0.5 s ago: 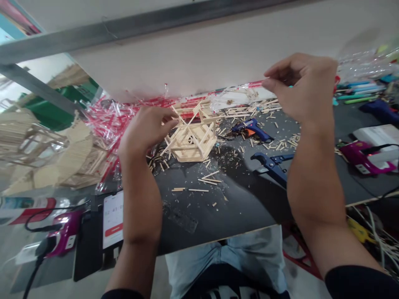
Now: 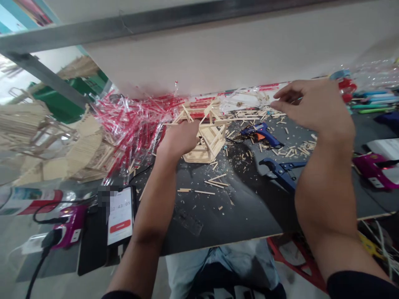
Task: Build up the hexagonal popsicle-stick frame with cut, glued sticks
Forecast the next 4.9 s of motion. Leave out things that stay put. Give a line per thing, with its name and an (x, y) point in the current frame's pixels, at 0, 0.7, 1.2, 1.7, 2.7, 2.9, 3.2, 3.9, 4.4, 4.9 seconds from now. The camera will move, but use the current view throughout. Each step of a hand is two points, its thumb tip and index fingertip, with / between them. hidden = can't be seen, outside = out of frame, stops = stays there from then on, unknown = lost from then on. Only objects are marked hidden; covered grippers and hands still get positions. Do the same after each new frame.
blue hot glue gun: (260, 132) (257, 131) (257, 130) (254, 120) (246, 93) (247, 92) (245, 95) (261, 89) stops
left hand: (195, 137)/(198, 130) (193, 128)/(202, 123) (195, 129)/(202, 125) (198, 130)/(201, 127) stops
right hand: (270, 108)/(270, 104) (256, 145)/(265, 140) (254, 141)/(263, 136) unknown

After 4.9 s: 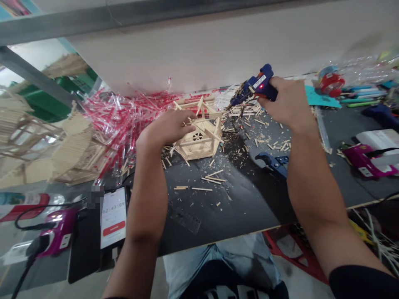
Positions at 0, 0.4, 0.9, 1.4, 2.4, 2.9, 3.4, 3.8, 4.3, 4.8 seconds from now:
blue hot glue gun: (257, 85) (252, 116) (246, 122) stops
thin cut wooden stick: (214, 174) (214, 174) (214, 174) (214, 152) (214, 107) (217, 110) stops
left hand: (193, 127)/(196, 121) (193, 128)/(196, 121) (194, 129)/(198, 121) (193, 128)/(196, 120) (196, 111)/(200, 113) (203, 114)/(208, 117) (203, 114)/(206, 116) (204, 116)/(207, 118) (204, 118)/(208, 118) (204, 116)/(210, 116)
right hand: (255, 98)/(252, 92) (249, 124)/(257, 123) (233, 174)/(231, 179) (214, 171)/(210, 178) (224, 107)/(219, 110) (222, 109)/(220, 112) (221, 109)/(218, 112) (224, 110)/(220, 115) (225, 110)/(222, 116) (222, 110)/(220, 114)

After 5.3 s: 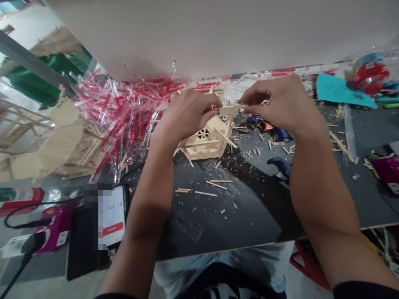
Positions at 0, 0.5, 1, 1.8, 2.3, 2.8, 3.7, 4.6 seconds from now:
thin cut wooden stick: (229, 106) (230, 106) (230, 105) (223, 108) (232, 106) (229, 107) (222, 108) (221, 108)
right hand: (242, 110)/(238, 110) (238, 110)/(237, 110) (239, 111)/(237, 109) (224, 111)/(220, 113) (245, 109)/(241, 110) (267, 81)/(266, 89) (224, 108)/(217, 111) (226, 108)/(219, 113)

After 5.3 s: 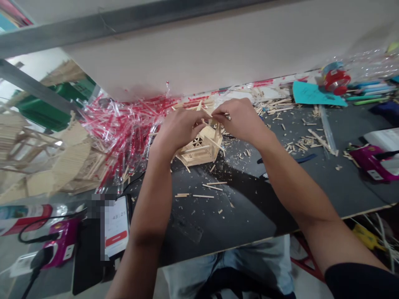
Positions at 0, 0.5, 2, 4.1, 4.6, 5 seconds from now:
left hand: (203, 125)/(209, 120) (202, 123)/(208, 122) (190, 137)/(197, 132) (190, 133)/(199, 126) (183, 125)/(186, 124) (184, 131)/(185, 133)
right hand: (214, 116)/(210, 124) (253, 88)/(249, 88) (271, 83)/(274, 63) unknown

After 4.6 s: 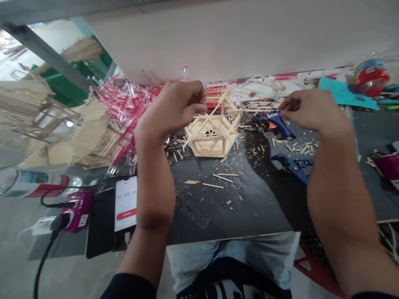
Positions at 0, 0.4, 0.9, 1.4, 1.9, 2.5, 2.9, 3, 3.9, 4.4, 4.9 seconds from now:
blue hot glue gun: (274, 120) (272, 121) (288, 110) (280, 71) (266, 81) (269, 79) (288, 76) (287, 78) (276, 111) (271, 127) (271, 127)
thin cut wooden stick: (213, 185) (213, 185) (213, 185) (213, 185) (213, 185) (213, 185) (213, 185) (213, 185) (213, 185) (213, 185) (221, 169)
left hand: (203, 109)/(205, 109) (204, 115)/(203, 118) (207, 101)/(201, 115) (211, 114)/(209, 116) (210, 116)/(209, 118) (210, 117)/(208, 119) (210, 117)/(207, 119) (210, 117)/(207, 119) (210, 117)/(210, 119) (212, 118)/(213, 117) (212, 119)/(211, 119)
right hand: (284, 114)/(280, 113) (261, 134)/(277, 125) (274, 123)/(287, 116) (274, 89)/(277, 84) (263, 99)/(265, 92) (269, 97)/(269, 91) (284, 97)/(286, 89) (285, 97)/(286, 91) (274, 123)/(284, 123) (247, 196)/(221, 210) (215, 174)/(208, 177)

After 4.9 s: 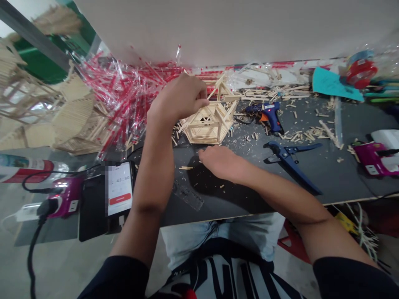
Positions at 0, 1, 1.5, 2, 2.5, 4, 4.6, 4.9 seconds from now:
thin cut wooden stick: (214, 153) (243, 98) (231, 86) (229, 88) (229, 93) (232, 95) stops
left hand: (206, 104)/(205, 105) (206, 101)/(207, 103) (217, 89)/(221, 89) (220, 92)/(219, 96) (216, 96)/(220, 96) (216, 99)/(224, 99) stops
right hand: (208, 160)/(201, 164) (255, 103)/(246, 109) (237, 87)/(235, 87) (234, 90)/(233, 92) (238, 95)/(236, 95) (237, 99)/(238, 98) (240, 100)/(242, 99) (241, 101)/(243, 101)

